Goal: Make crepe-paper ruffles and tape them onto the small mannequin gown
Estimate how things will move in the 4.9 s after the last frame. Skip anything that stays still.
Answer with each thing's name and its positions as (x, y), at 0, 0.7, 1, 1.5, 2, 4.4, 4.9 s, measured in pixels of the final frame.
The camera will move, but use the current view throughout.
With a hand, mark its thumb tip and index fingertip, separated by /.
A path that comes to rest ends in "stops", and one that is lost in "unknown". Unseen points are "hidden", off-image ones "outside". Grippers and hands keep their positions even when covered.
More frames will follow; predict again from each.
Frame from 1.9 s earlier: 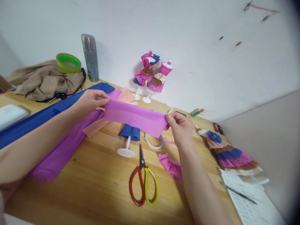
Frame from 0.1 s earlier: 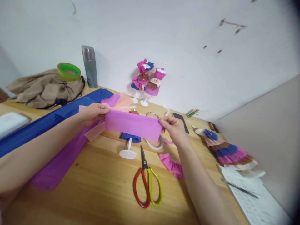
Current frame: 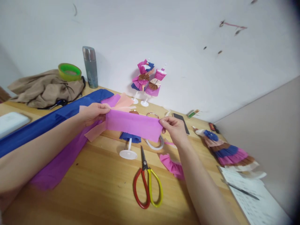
purple crepe-paper strip: (134, 124) (133, 121) (134, 121) (133, 120) (134, 120) (129, 121) (151, 145)
left hand: (115, 111)/(109, 113) (112, 109)/(107, 112) (112, 109)/(106, 111) (112, 111)/(109, 109) (112, 109)/(107, 110) (106, 97)/(101, 105) (130, 142)/(137, 121)
right hand: (159, 120)/(160, 124) (160, 119)/(162, 122) (162, 119)/(163, 123) (161, 120)/(162, 121) (162, 119)/(163, 123) (159, 119)/(160, 121) (158, 130)/(157, 132)

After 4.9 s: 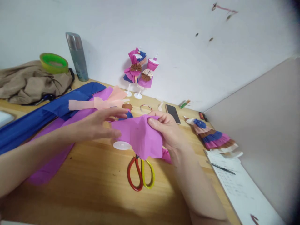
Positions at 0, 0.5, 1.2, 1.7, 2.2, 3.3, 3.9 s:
purple crepe-paper strip: (140, 134) (135, 124) (126, 188) (133, 174) (134, 171) (126, 157) (126, 158)
white tape roll: hidden hidden (145, 129) (156, 120) (139, 116) (134, 116) (129, 118)
left hand: (120, 133)/(128, 113) (111, 118)/(108, 118) (123, 163)/(118, 164) (123, 147)/(124, 152) (124, 146)/(124, 150) (124, 123)/(120, 132) (119, 122)/(116, 129)
right hand: (146, 120)/(146, 122) (155, 112)/(157, 113) (147, 136)/(151, 139) (154, 120)/(156, 122) (144, 123)/(147, 126) (136, 123)/(137, 126) (133, 125)/(134, 126)

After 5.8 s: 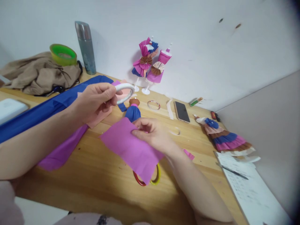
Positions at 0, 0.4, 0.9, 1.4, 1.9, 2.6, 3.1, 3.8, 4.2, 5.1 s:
purple crepe-paper strip: (131, 149) (160, 164) (152, 149) (154, 146) (149, 149) (147, 147) (147, 147) (142, 147) (137, 146) (137, 145)
white tape roll: (122, 93) (133, 116) (135, 119) (134, 121) (135, 121) (133, 116) (133, 115) (131, 117) stops
left hand: (124, 89)/(118, 99) (135, 122)/(134, 126) (135, 125)/(139, 130) (136, 123)/(137, 128) (136, 127)/(139, 134) (134, 124)/(135, 131) (135, 124)/(136, 132) (135, 129)/(133, 136) (134, 123)/(132, 130) (136, 125)/(136, 132)
right hand: (129, 133)/(133, 134) (149, 131)/(151, 136) (141, 129)/(140, 130) (140, 130)/(138, 132) (135, 134)/(130, 138) (141, 125)/(144, 130) (141, 124)/(144, 130) (139, 125)/(142, 131) (136, 125)/(143, 131) (139, 123)/(142, 127)

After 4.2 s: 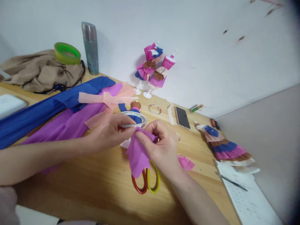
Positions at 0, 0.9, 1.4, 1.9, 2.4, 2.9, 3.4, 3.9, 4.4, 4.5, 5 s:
purple crepe-paper strip: (139, 152) (139, 151) (139, 149) (138, 149) (139, 150) (143, 148) stops
right hand: (139, 130)/(145, 137) (142, 128)/(145, 133) (143, 128)/(147, 130) (140, 133)/(139, 139) (142, 131)/(140, 135) (142, 129)/(144, 134) (141, 128)/(149, 133) (146, 129)/(147, 135) (143, 130)/(144, 135) (143, 130)/(145, 135) (143, 132)/(143, 138)

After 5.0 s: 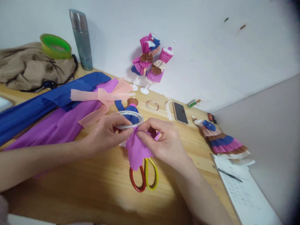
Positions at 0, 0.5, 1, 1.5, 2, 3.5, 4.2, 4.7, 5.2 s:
purple crepe-paper strip: (139, 147) (139, 148) (140, 146) (140, 147) (140, 142) (139, 147) (139, 142) (139, 148) (145, 140)
white tape roll: (129, 119) (129, 120) (128, 120) (130, 123) (128, 119) (129, 120) (129, 122) (129, 119) (140, 108)
left hand: (133, 129)/(131, 135) (133, 129)/(132, 135) (133, 130)/(129, 140) (138, 129)/(122, 140) (134, 129)/(129, 136) (133, 132)/(127, 139) (136, 133)/(131, 142) (135, 129)/(133, 133) unknown
right hand: (139, 130)/(139, 137) (140, 129)/(140, 133) (139, 130)/(142, 126) (135, 128)/(135, 126) (143, 129)/(143, 132) (143, 132)/(140, 136) (142, 129)/(142, 132) (138, 127)/(133, 127) (151, 117)/(147, 118)

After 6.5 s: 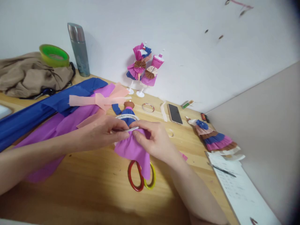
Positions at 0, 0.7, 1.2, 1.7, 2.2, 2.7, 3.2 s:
purple crepe-paper strip: (135, 149) (134, 141) (134, 144) (133, 141) stops
white tape roll: (127, 122) (123, 116) (124, 117) stops
left hand: (129, 133)/(126, 138) (122, 127)/(120, 135) (124, 128)/(123, 135) (126, 129)/(124, 136) (127, 129)/(122, 137) (125, 130)/(122, 137) (125, 129)/(123, 135)
right hand: (135, 131)/(128, 131) (136, 127)/(138, 128) (135, 132)/(131, 136) (135, 129)/(134, 135) (134, 129)/(138, 135) stops

